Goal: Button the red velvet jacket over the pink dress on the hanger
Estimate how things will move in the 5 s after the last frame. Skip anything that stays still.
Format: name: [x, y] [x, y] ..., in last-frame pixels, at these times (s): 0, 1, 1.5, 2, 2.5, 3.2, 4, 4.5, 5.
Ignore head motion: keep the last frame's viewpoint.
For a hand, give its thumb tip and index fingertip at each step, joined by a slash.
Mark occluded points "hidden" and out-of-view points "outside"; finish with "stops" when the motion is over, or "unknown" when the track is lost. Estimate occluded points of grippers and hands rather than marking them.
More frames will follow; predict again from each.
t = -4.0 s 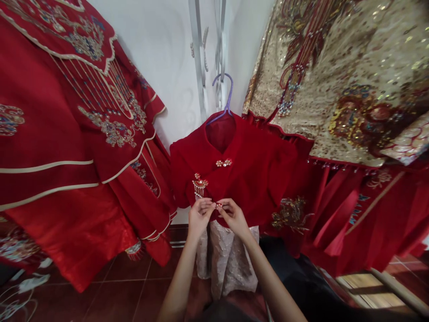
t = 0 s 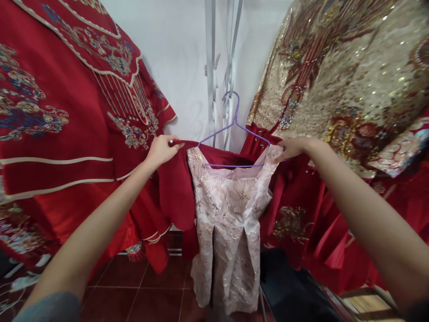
red velvet jacket: [180, 183] [193, 195] [189, 192] [182, 216] [215, 228] [213, 223] [205, 219] [208, 222] [209, 224]
pink sleeveless dress: [229, 224] [236, 222] [235, 221] [234, 247] [261, 251] [267, 252] [262, 243] [263, 240] [258, 237]
left hand: [183, 145]/[182, 145] [190, 153]/[197, 151] [184, 144]/[183, 144] [179, 187]/[187, 184] [217, 187]/[228, 186] [233, 183]/[239, 186] [210, 188]/[218, 188] [208, 187]/[215, 188] [220, 195]/[231, 196]

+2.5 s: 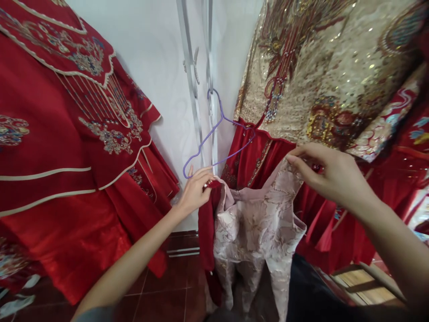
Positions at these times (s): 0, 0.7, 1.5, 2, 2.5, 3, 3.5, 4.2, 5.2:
red velvet jacket: [207, 228] [205, 223] [196, 220] [200, 222] [201, 225] [175, 206] [168, 204] [187, 204] [192, 155]
pink sleeveless dress: [253, 246] [259, 246] [254, 237] [255, 234] [250, 232] [233, 226] [229, 226] [238, 224] [228, 220]
purple wire hanger: [223, 117] [219, 118] [214, 118] [213, 118] [218, 117] [222, 115] [222, 114] [222, 114] [217, 117]
left hand: [207, 186]/[217, 185] [222, 181]/[229, 183] [200, 188]/[208, 187] [198, 187]/[205, 188] [210, 194]/[221, 194] [165, 166]/[165, 165] [160, 168]/[159, 171] [178, 147]/[179, 146] [192, 135]/[192, 136]
right hand: [289, 159]/[288, 160] [304, 160]/[301, 160] [306, 145]/[304, 144] [309, 142]/[306, 141] [259, 130]/[257, 131] [257, 126]/[256, 130] [256, 125]/[256, 130] [254, 130]/[255, 133] [235, 157]/[233, 158]

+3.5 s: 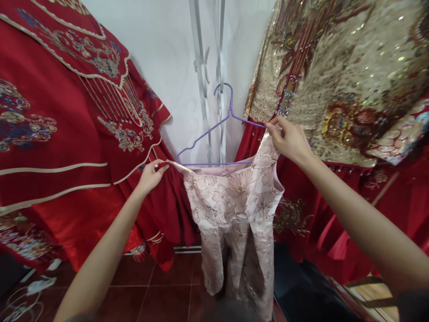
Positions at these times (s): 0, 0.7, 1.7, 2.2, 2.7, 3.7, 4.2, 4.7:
red velvet jacket: [176, 201] [194, 201] [200, 154] [201, 154] [216, 157] [208, 158] [208, 160] [219, 157]
pink sleeveless dress: [236, 225] [246, 222] [237, 214] [230, 209] [234, 211] stops
left hand: [170, 166]/[168, 168] [187, 145]/[188, 145] [201, 134]/[201, 135] [199, 133]/[198, 134] [196, 132]/[193, 137] [196, 137]/[194, 140] [199, 138]/[198, 140] [199, 138]/[199, 140]
right hand: [267, 124]/[266, 130] [264, 129]/[265, 133] [244, 157]/[242, 158] [213, 173]/[218, 173] [243, 157]/[248, 159] [283, 142]/[281, 148] unknown

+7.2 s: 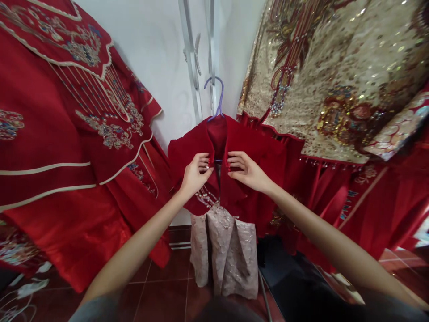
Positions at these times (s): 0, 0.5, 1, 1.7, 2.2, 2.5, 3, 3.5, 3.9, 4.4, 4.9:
left hand: [213, 168]/[209, 156] [215, 169]/[210, 167] [221, 171]/[217, 168] [221, 166]/[221, 166] [224, 167]/[221, 167] [222, 166]/[221, 168] [226, 165]/[227, 164] [222, 165]/[226, 169] [204, 173]/[216, 173] [192, 188]/[201, 189] [202, 184]/[194, 177]
right hand: [228, 174]/[229, 156] [220, 168]/[221, 164] [222, 166]/[220, 164] [221, 165]/[225, 156] [222, 165]/[224, 158] [222, 166]/[225, 158] [226, 168]/[234, 150] [253, 188]/[253, 180] [210, 204]/[219, 179] [207, 195]/[212, 185] [211, 187]/[210, 184]

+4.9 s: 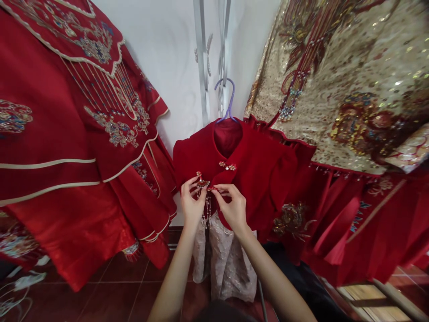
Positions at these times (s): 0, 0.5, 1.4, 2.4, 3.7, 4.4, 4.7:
left hand: [206, 187]/[198, 178] [205, 185]/[198, 178] [203, 182]/[203, 175] [212, 208]/[216, 204] unknown
right hand: [216, 191]/[215, 187] [210, 182]/[209, 180] [208, 178]/[206, 175] [218, 209]/[220, 209] [238, 204]/[240, 205] [227, 210]/[226, 209] [217, 208]/[213, 207]

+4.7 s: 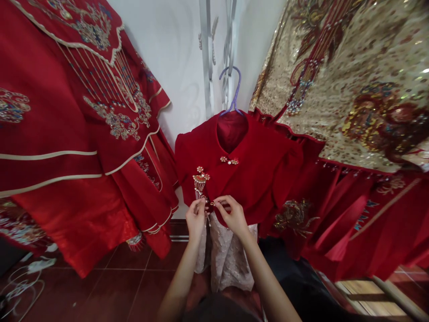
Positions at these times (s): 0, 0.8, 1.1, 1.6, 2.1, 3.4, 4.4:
left hand: [205, 199]/[205, 200] [209, 204]/[208, 200] [208, 203]/[208, 199] [203, 202]/[204, 200] [210, 203]/[211, 198] [204, 180]/[204, 178] [230, 167]/[229, 161]
right hand: [219, 203]/[215, 202] [215, 200]/[211, 200] [215, 198]/[211, 197] [232, 205]/[229, 203] [220, 206]/[220, 197] [229, 214]/[231, 216] [236, 221]/[240, 224]

